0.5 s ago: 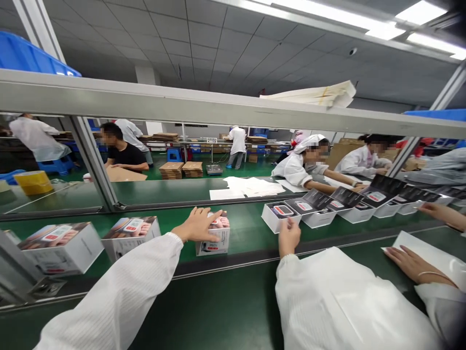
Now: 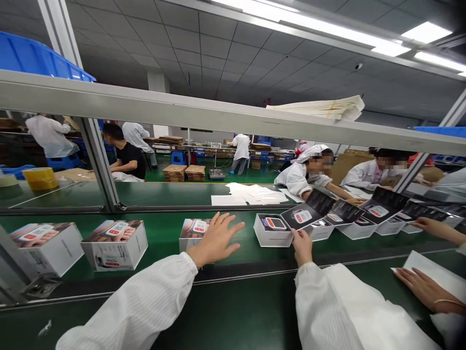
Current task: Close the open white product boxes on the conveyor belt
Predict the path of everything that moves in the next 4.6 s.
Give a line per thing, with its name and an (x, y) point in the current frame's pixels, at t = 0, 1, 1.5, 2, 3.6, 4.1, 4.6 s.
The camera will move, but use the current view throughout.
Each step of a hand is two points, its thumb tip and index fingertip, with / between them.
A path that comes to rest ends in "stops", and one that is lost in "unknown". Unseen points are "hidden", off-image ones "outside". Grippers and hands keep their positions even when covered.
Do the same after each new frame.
white product box: (273, 229) (248, 238) (230, 242) (160, 241) stops
white product box: (318, 228) (318, 228) (318, 228) (276, 232) (232, 240) (211, 238) (211, 238)
left hand: (239, 246)/(244, 225) (243, 252)/(257, 221) (229, 249)/(239, 219) (247, 247)/(256, 224) (241, 246)/(245, 217) unknown
right hand: (292, 226)/(290, 228) (261, 229)/(256, 227) (311, 226)/(311, 229) (297, 232)/(296, 228) (264, 245)/(256, 246) (257, 248)/(251, 251) (257, 251)/(253, 253)

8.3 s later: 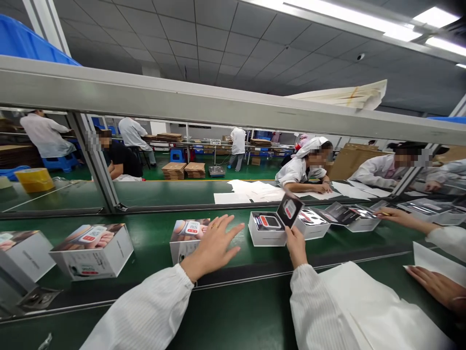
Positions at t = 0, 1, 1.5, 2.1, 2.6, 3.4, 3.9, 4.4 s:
white product box: hidden (235, 243) (222, 246) (126, 247) stops
white product box: (312, 224) (312, 224) (312, 224) (271, 228) (263, 227) (243, 248) (187, 239) (187, 239)
left hand: (237, 246)/(243, 224) (236, 248)/(244, 216) (219, 250)/(228, 218) (255, 244)/(260, 218) (246, 248)/(256, 224) (245, 251)/(255, 222) outside/(277, 320) outside/(280, 320)

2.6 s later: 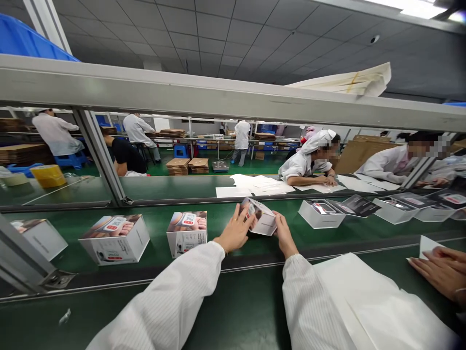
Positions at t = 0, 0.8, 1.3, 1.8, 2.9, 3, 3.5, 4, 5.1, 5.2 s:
white product box: (260, 217) (238, 235) (183, 226) stops
white product box: (321, 213) (321, 213) (321, 213) (321, 213) (321, 213) (321, 213) (261, 213) (248, 213) (209, 227) (205, 230)
left hand: (246, 239)/(256, 216) (245, 241)/(254, 214) (257, 333)/(273, 304) (261, 332)/(276, 304) (264, 331)/(277, 303) (264, 330)/(277, 303) (263, 333)/(277, 305) (236, 245)/(241, 238) (222, 245)/(236, 222) (225, 246)/(236, 222)
right hand: (274, 214)/(269, 213) (274, 236)/(269, 234) (269, 239)/(266, 238) (271, 240)/(267, 239) (273, 237)/(270, 236) (279, 230)/(279, 230) (269, 221)/(275, 230) (273, 213)/(271, 219) (249, 220)/(241, 220) (243, 219)/(237, 219)

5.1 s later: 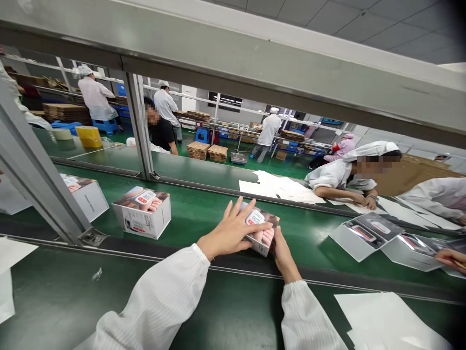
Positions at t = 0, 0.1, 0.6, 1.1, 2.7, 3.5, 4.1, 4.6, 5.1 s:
white product box: (258, 229) (254, 232) (240, 226) (226, 226) (109, 216) stops
white product box: (355, 239) (355, 239) (355, 239) (355, 239) (302, 228) (264, 230) (249, 233) (238, 237) (190, 237)
white product box: (409, 251) (409, 251) (409, 251) (409, 251) (409, 251) (409, 251) (409, 251) (409, 251) (312, 235)
left hand: (247, 243)/(268, 225) (251, 246)/(269, 225) (241, 231)/(252, 219) (227, 230)/(236, 213) (274, 308)/(273, 305) (248, 240)/(252, 217) (242, 235)/(257, 210) (223, 233)/(241, 209) (266, 249)/(281, 232)
right hand: (277, 223)/(264, 220) (270, 221)/(260, 218) (253, 228)/(245, 230) (253, 228)/(245, 230) (330, 223)/(330, 228) (272, 233)/(274, 222) (261, 226)/(258, 222) (302, 240)/(300, 236) (323, 233)/(318, 234)

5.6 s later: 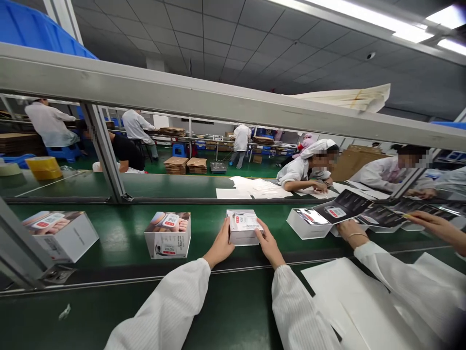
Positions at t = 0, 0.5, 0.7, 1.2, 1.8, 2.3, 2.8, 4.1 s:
white product box: (243, 227) (228, 232) (221, 236) (56, 242) stops
white product box: (309, 223) (309, 223) (309, 223) (309, 223) (274, 234) (256, 233) (235, 234) (167, 231)
white product box: hidden (333, 229) (333, 229) (333, 229) (333, 229) (333, 229) (333, 229) (281, 227)
left hand: (230, 244)/(232, 215) (231, 240)/(241, 214) (225, 239)/(235, 215) (217, 236)/(225, 211) (250, 247)/(262, 231) (236, 248)/(239, 218) (237, 237)/(245, 210) (249, 258)/(260, 240)
right hand: (257, 229)/(258, 220) (245, 227)/(242, 225) (251, 236)/(246, 234) (293, 232)/(296, 229) (289, 233)/(286, 225) (265, 232)/(267, 222) (249, 225)/(245, 222) (294, 224)/(292, 228)

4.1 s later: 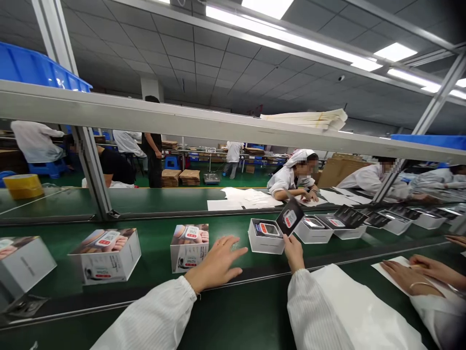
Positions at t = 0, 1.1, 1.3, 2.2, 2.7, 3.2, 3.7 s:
white product box: (266, 236) (226, 248) (221, 248) (189, 247) stops
left hand: (238, 271)/(248, 251) (233, 252)/(242, 225) (229, 252)/(238, 226) (240, 327)/(252, 301) (240, 327)/(252, 302) unknown

